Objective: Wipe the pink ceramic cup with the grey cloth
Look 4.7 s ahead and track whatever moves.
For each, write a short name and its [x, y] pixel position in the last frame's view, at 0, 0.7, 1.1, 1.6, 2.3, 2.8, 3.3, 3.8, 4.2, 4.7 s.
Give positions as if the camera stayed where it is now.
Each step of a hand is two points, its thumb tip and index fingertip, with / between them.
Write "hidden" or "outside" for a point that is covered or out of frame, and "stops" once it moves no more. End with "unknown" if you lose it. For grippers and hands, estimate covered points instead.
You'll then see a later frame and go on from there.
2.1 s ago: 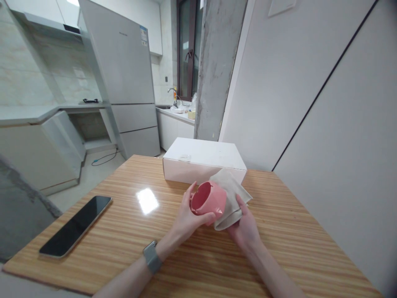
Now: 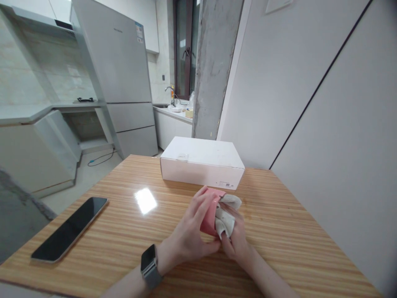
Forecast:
pink ceramic cup: [212, 211] [205, 210] [200, 203] [198, 207] [210, 208] [250, 212] [252, 211] [254, 209] stops
grey cloth: [226, 215] [220, 214] [213, 207] [241, 232] [286, 272] stops
left hand: [218, 237]/[213, 195] [201, 195]/[211, 205] [192, 191]/[201, 193] [190, 189]/[200, 191] [201, 195]/[213, 196] [243, 198]/[240, 201] unknown
right hand: [220, 229]/[210, 209] [210, 227]/[203, 212] [209, 220]/[200, 210] unknown

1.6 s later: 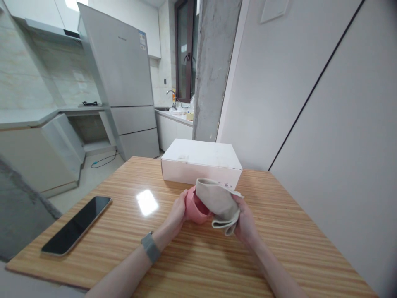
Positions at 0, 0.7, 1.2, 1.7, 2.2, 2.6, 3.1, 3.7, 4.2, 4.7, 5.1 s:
pink ceramic cup: [197, 206] [208, 207] [247, 212] [249, 210] [251, 209] stops
grey cloth: [236, 228] [279, 267] stops
left hand: [189, 188]/[199, 191] [200, 194]/[211, 195] [240, 198]/[238, 201] unknown

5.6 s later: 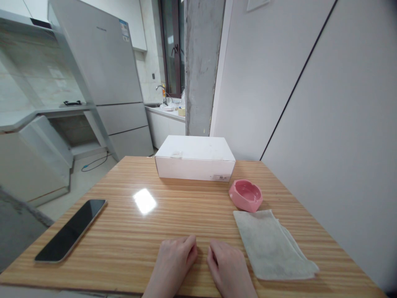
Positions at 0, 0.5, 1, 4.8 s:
grey cloth: [271, 245] [271, 245] [271, 245] [113, 243]
left hand: [189, 244]/[192, 252] [189, 243]/[192, 251] [192, 241]/[193, 250] [127, 255]/[134, 231]

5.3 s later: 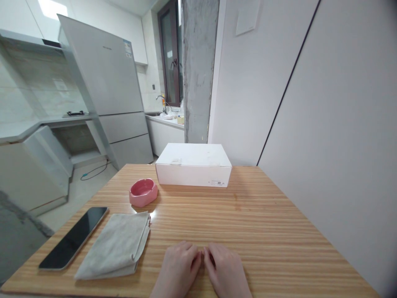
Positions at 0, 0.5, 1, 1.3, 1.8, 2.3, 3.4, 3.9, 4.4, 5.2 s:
pink ceramic cup: [143, 192] [143, 192] [143, 192] [143, 192] [143, 192] [143, 192] [145, 191] [165, 188] [196, 193] [196, 195]
left hand: [195, 251]/[197, 262] [193, 251]/[195, 262] [193, 251]/[196, 262] [193, 251]/[195, 263] [193, 250]/[195, 262] [193, 251]/[195, 263] [154, 191]/[135, 178] [170, 189]/[159, 176] [202, 197]/[194, 178] [152, 238]/[151, 210]

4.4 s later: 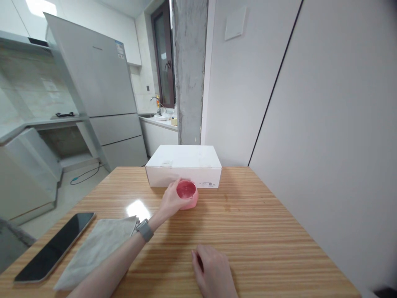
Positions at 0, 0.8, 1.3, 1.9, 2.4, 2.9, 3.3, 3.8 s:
grey cloth: [99, 248] [93, 247] [134, 244] [170, 242] [195, 248] [194, 248] [196, 252] [215, 183]
left hand: [192, 199]/[184, 180] [138, 242]/[138, 213] unknown
right hand: [197, 251]/[197, 264] [197, 251]/[196, 264] [194, 254]/[196, 268] [203, 237]/[188, 235] [214, 239]/[202, 241] [206, 240]/[196, 244] [212, 233]/[202, 232] [220, 186]/[219, 185]

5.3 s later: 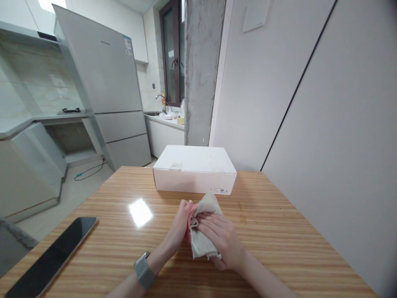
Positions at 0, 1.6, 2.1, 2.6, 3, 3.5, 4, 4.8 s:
pink ceramic cup: [192, 221] [203, 220] [195, 228] [199, 223] [197, 228] [198, 224] [197, 226] [196, 228]
grey cloth: [206, 227] [220, 225] [213, 230] [217, 226] [214, 227] [215, 229] [212, 233] [212, 232]
left hand: [195, 200]/[197, 212] [208, 219]/[212, 209] [199, 209]/[207, 215] [198, 206]/[209, 212] [201, 207]/[211, 214] [197, 204]/[213, 212] unknown
right hand: [205, 251]/[192, 225] [216, 253]/[204, 225] [212, 258]/[199, 234] [214, 257]/[201, 227] [213, 257]/[200, 229] [212, 257]/[200, 228] [208, 261]/[197, 236] [211, 262]/[199, 235]

